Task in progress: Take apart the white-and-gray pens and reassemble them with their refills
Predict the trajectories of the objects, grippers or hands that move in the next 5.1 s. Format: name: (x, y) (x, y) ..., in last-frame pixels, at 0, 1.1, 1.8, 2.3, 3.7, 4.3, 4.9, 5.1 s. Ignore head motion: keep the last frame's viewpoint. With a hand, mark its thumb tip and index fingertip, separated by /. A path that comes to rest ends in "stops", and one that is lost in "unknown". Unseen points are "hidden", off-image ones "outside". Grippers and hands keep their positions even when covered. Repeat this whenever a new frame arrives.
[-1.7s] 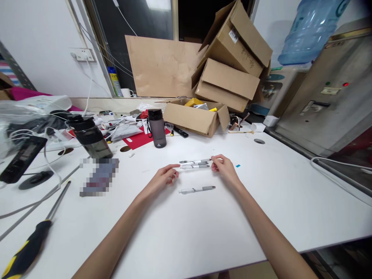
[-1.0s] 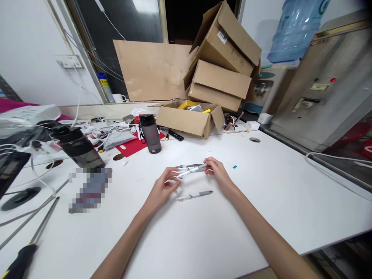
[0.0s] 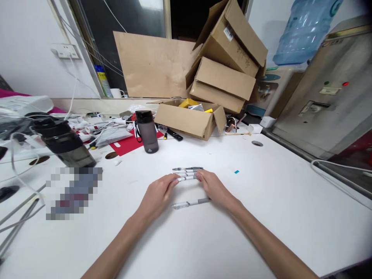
gray pen grip section: hidden hidden hidden hidden (206, 172) (212, 168) (213, 168) hidden
left hand: (178, 181)/(183, 181) (177, 182)/(176, 193) (178, 181)/(177, 193) (178, 182)/(179, 194) (174, 178)/(178, 190) stops
right hand: (200, 174)/(203, 184) (199, 178)/(197, 184) (196, 182)/(194, 184) (196, 180)/(194, 182) (202, 174)/(200, 172) (208, 168)/(206, 169) (210, 167)/(207, 169) (208, 168)/(205, 173)

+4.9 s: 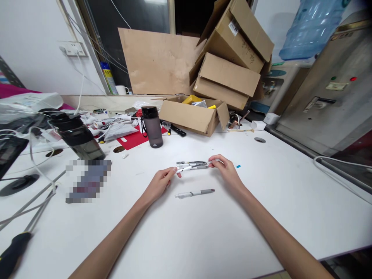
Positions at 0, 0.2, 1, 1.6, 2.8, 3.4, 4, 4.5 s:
thin black pen refill: (199, 165) (200, 165) (199, 168) (207, 159) (204, 158) (202, 160) (203, 158) (207, 158)
right hand: (212, 160)/(210, 161) (210, 160)/(208, 165) (206, 164)/(205, 172) (217, 155)/(216, 165) (214, 156)/(213, 163) (212, 159)/(212, 160) (213, 157)/(214, 161) (217, 154)/(216, 165)

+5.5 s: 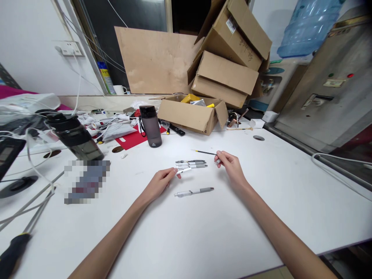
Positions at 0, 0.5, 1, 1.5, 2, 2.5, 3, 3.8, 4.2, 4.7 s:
gray pen grip section: hidden (220, 156) (218, 157) (217, 158) (208, 164) (207, 165) (215, 158) (207, 163) (203, 167) hidden
thin black pen refill: (206, 153) (203, 156) (202, 158) (200, 160) (197, 166) (197, 166) (198, 164) (197, 166) hidden hidden
right hand: (217, 151)/(216, 162) (213, 156)/(214, 156) (212, 158)/(213, 157) (210, 159)/(211, 159) (202, 165)/(201, 167) (206, 161)/(201, 168) (215, 158)/(210, 157) (204, 163)/(202, 164) (199, 167)/(198, 167) (201, 168)/(198, 164)

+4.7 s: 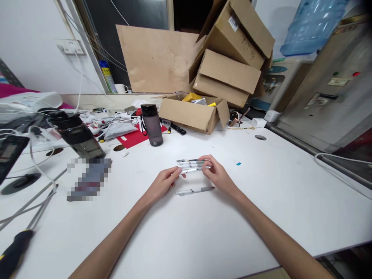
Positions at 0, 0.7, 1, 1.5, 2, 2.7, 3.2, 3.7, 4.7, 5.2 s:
white-and-gray pen: (191, 170) (191, 170) (191, 170) (192, 171) (192, 171) (183, 179) (187, 177) (213, 161) (220, 162) (220, 162)
left hand: (182, 168)/(185, 179) (182, 169)/(185, 180) (182, 169)/(185, 180) (183, 170)/(185, 181) (184, 172)/(185, 181) (182, 165)/(184, 175) (193, 177)/(193, 187) (186, 176)/(188, 183) (179, 177)/(179, 184) (180, 177)/(180, 184)
right hand: (202, 167)/(199, 163) (203, 166)/(199, 164) (204, 166)/(200, 163) (202, 166)/(199, 165) (203, 165)/(199, 169) (193, 176)/(191, 177) (192, 172)/(190, 173) (224, 147)/(224, 149) (233, 146)/(233, 149) (234, 146)/(234, 149)

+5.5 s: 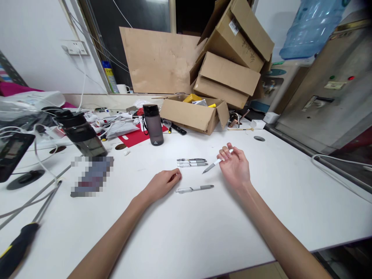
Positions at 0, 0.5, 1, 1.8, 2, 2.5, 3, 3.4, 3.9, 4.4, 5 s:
white-and-gray pen: (218, 161) (219, 161) (188, 172) (191, 164) (192, 164) (192, 164) (191, 183) (192, 185) stops
left hand: (180, 175)/(180, 182) (180, 175)/(180, 182) (186, 172)/(188, 170) (178, 163)/(176, 167) (178, 163)/(176, 167) (179, 165)/(178, 168) (179, 181)/(180, 184) (179, 185)/(180, 187) (179, 179)/(180, 183) (175, 170)/(177, 166) (176, 171)/(178, 166)
right hand: (232, 147)/(233, 148) (229, 147)/(228, 149) (195, 171)/(192, 171) (207, 160)/(204, 166) (207, 159)/(205, 164) (207, 162)/(204, 165) (202, 180)/(203, 183) (202, 182)/(202, 185) (204, 177)/(202, 182) (216, 166)/(212, 165) (213, 168)/(209, 167)

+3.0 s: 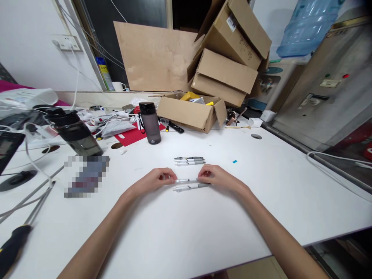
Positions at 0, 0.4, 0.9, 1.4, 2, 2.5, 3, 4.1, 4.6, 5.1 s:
left hand: (176, 180)/(177, 182) (176, 184)/(177, 185) (177, 178)/(177, 182) (173, 169)/(175, 164) (173, 169)/(175, 165) (173, 170)/(175, 165) (175, 165)/(177, 159) (182, 169)/(184, 171) (183, 169)/(184, 177) (181, 166)/(181, 176)
right hand: (199, 179)/(200, 181) (199, 181)/(199, 183) (201, 176)/(199, 180) (214, 164)/(210, 164) (210, 166)/(206, 165) (210, 166)/(206, 164) (209, 159)/(208, 158) (200, 166)/(199, 175) (205, 168)/(200, 175) (198, 167)/(195, 169)

